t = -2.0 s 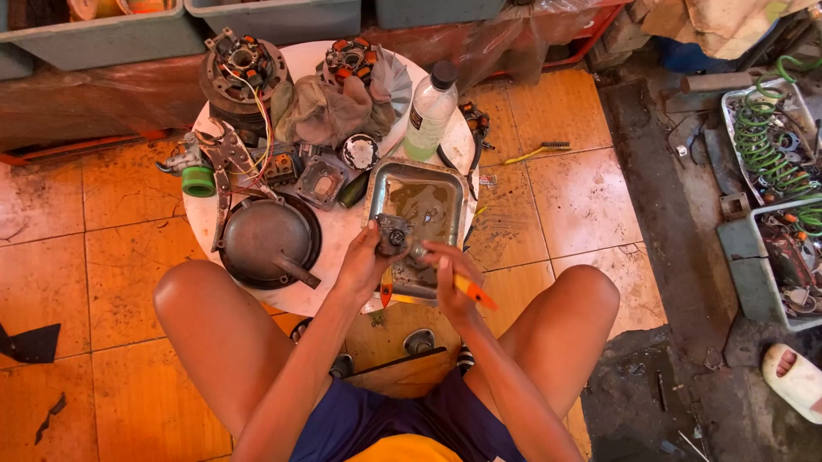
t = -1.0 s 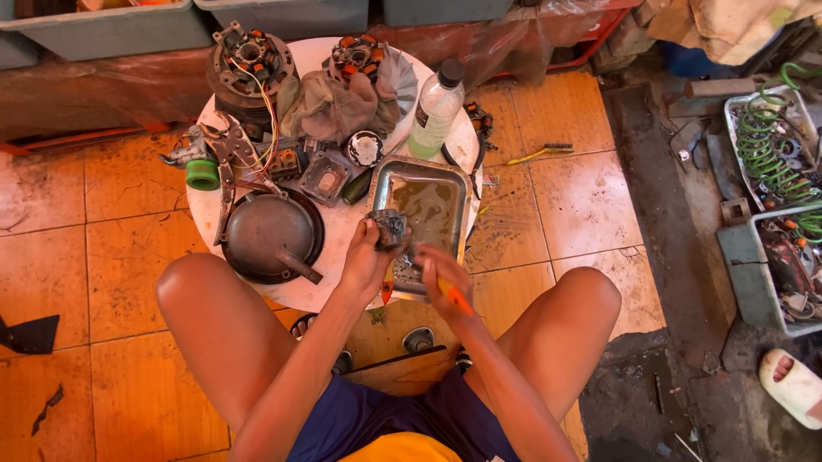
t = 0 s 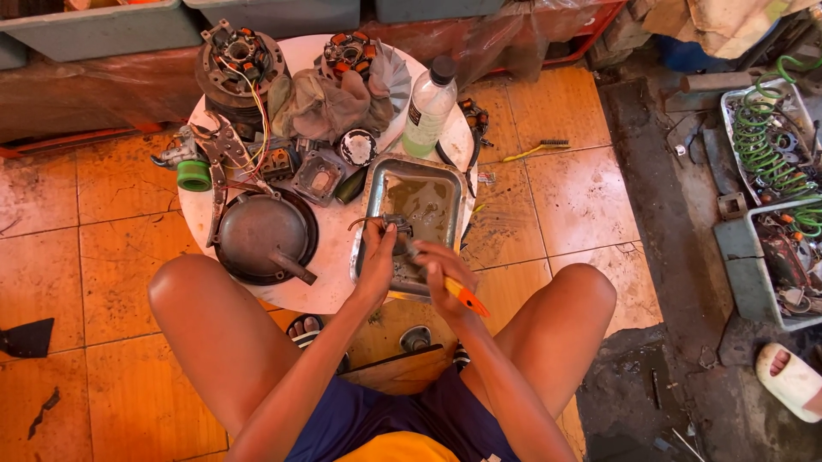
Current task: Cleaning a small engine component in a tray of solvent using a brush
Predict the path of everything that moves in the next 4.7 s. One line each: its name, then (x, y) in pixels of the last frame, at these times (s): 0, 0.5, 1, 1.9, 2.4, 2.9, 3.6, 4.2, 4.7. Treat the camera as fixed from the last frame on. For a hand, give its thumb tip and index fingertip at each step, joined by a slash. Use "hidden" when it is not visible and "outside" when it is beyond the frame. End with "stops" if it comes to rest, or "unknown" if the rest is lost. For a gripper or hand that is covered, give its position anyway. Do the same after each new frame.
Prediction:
paintbrush with yellow and orange handle: (453, 285) (439, 297) (437, 301) (468, 277) (460, 284) (474, 269) (484, 259) (480, 260) (484, 253)
left hand: (392, 229)/(391, 226) (379, 223)/(383, 232) (359, 221)/(368, 222) (366, 218)/(378, 210) (369, 214)/(389, 205) (374, 218)/(393, 215) stops
right hand: (432, 263)/(417, 262) (418, 276)/(408, 275) (418, 279)/(408, 273) (458, 254)/(434, 255) (447, 259)/(423, 262) (464, 246)/(441, 252) (477, 239)/(451, 249) (474, 240)/(448, 247) (479, 233)/(453, 239)

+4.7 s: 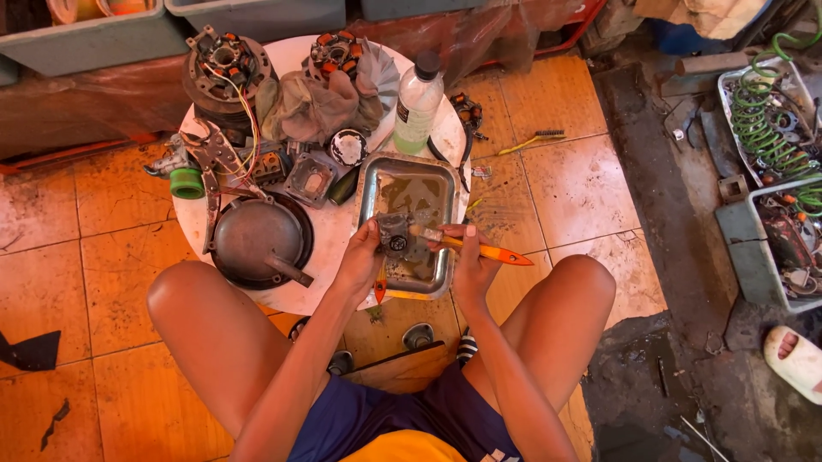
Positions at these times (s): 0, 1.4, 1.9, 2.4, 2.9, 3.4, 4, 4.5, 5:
small grey metal carburetor: (393, 235) (385, 234) (387, 236) (400, 242) (403, 244) (404, 248) (402, 254) stops
paintbrush with yellow and orange handle: (478, 249) (468, 259) (468, 268) (465, 264) (471, 256) stops
left hand: (372, 220)/(391, 212) (360, 221)/(380, 218) (361, 226)/(380, 221) (385, 232)/(403, 233) (390, 234)/(406, 239) (390, 238)/(404, 245) (394, 245)/(406, 253) stops
right hand: (472, 228)/(447, 235) (458, 236)/(435, 247) (453, 242)/(434, 249) (451, 244)/(435, 251) (459, 232)/(437, 243) (447, 238)/(430, 256) (452, 238)/(439, 253) (449, 239)/(434, 257) (457, 239)/(440, 255)

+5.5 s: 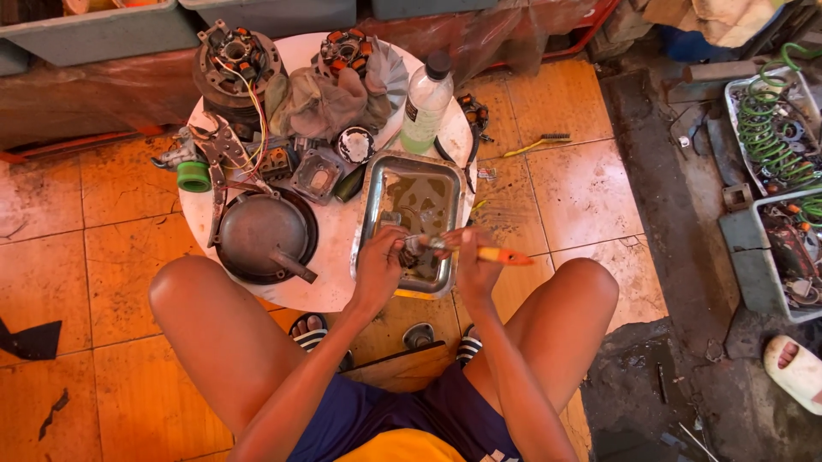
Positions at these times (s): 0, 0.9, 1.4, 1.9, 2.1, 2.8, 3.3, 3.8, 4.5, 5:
small grey metal carburetor: (410, 249) (408, 243) (411, 251) (411, 249) (407, 244) (391, 237) (391, 226) (399, 229) (401, 229) (402, 237)
paintbrush with yellow and orange handle: (478, 252) (473, 269) (469, 276) (471, 271) (471, 275) (463, 267) (455, 248) (443, 280) (437, 288) (441, 282)
left hand: (399, 236)/(408, 252) (386, 234)/(406, 232) (394, 239)/(411, 239) (387, 238)/(407, 241) (383, 238)/(398, 239) (367, 232)/(384, 238) (377, 221)/(386, 224) (396, 225)/(406, 227) (398, 228)/(407, 225) (399, 233)/(405, 230)
right hand: (469, 233)/(447, 249) (457, 247)/(439, 255) (452, 255)/(432, 266) (462, 256)/(440, 265) (459, 256)/(440, 267) (448, 249)/(432, 259) (444, 226)/(436, 229) (408, 251)/(421, 262) (404, 263)/(413, 274) (410, 255)/(421, 271)

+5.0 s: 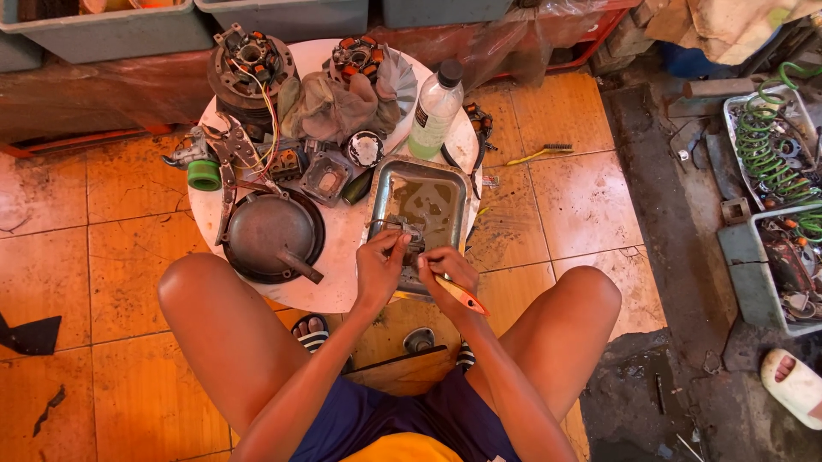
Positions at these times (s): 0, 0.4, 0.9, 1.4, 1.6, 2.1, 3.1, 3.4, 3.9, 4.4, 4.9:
paintbrush with yellow and orange handle: (448, 285) (456, 283) (456, 280) (453, 284) (453, 284) (458, 275) (447, 289) (457, 281) (465, 277) (455, 288) (441, 301)
left hand: (407, 235)/(413, 233) (411, 244)/(416, 240) (408, 243)/(413, 237) (403, 236)/(407, 229) (399, 231)/(401, 222) (395, 231)/(394, 222) (400, 233)/(399, 229) (399, 234)/(401, 229) (396, 234)/(399, 230) (395, 230)/(397, 227) (387, 228)/(389, 230)
right hand: (419, 257)/(428, 273) (428, 249)/(434, 264) (429, 252)/(434, 266) (426, 252)/(431, 267) (425, 255)/(432, 271) (429, 245)/(436, 263) (415, 264)/(423, 276) (431, 253)/(438, 270) (442, 247)/(445, 265) (434, 260)/(438, 276) (417, 274)/(425, 287)

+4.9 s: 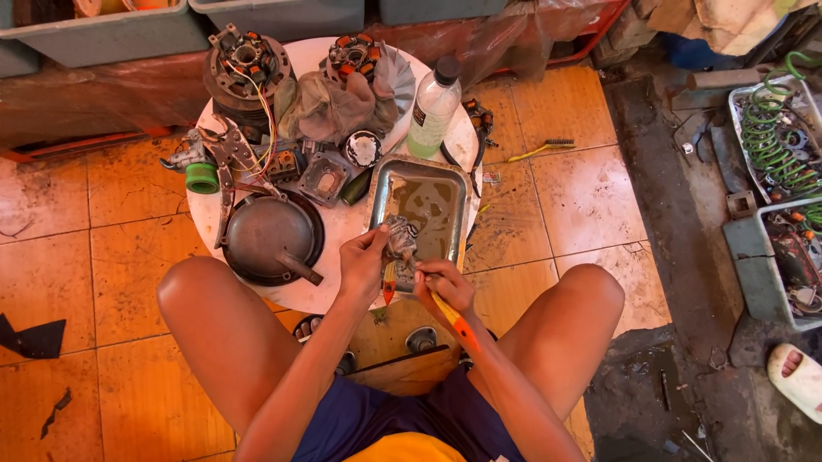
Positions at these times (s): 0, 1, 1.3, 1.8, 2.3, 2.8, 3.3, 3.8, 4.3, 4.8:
paintbrush with yellow and orange handle: (441, 302) (435, 300) (445, 295) (463, 279) (460, 290) (464, 285) (476, 269) (459, 259) (472, 274) (448, 285)
right hand: (416, 274)/(425, 288) (411, 274)/(415, 282) (422, 264)/(429, 275) (436, 248)/(445, 269) (432, 258)/(442, 280) (434, 255)/(447, 276) (449, 246)/(464, 267) (441, 244)/(449, 250) (448, 243)/(438, 252) (415, 255)/(413, 261)

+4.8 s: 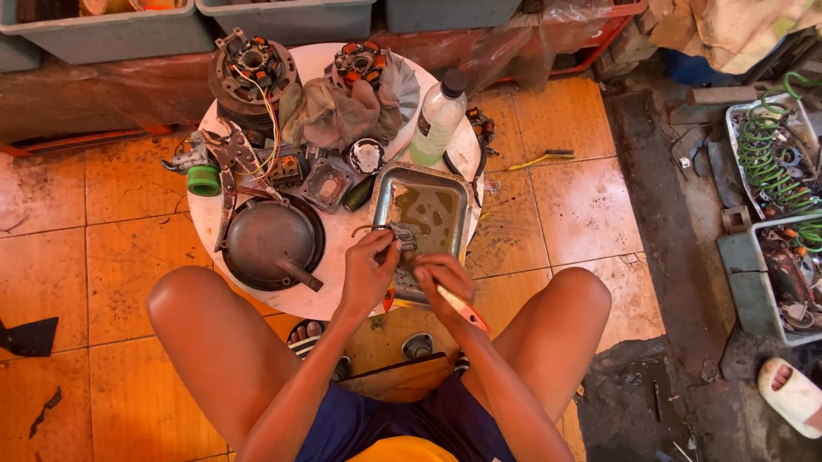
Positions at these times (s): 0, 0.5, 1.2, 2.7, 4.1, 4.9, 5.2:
small grey metal carburetor: (401, 239) (403, 245) (398, 246) (404, 248) (418, 265) (425, 251) (421, 249)
paintbrush with yellow and orange handle: (448, 296) (445, 301) (442, 306) (465, 298) (461, 264) (486, 261) (471, 277)
left hand: (397, 242)/(400, 233) (398, 247)/(399, 238) (393, 247)/(396, 241) (395, 252)/(400, 248) (405, 255)/(412, 265) (413, 262)/(422, 254) (412, 260)/(417, 251)
right hand: (417, 266)/(415, 271) (409, 277)/(409, 282) (411, 283)/(408, 292) (437, 269)/(429, 281) (444, 259)/(443, 255) (466, 238)/(458, 246) (449, 259)/(445, 266)

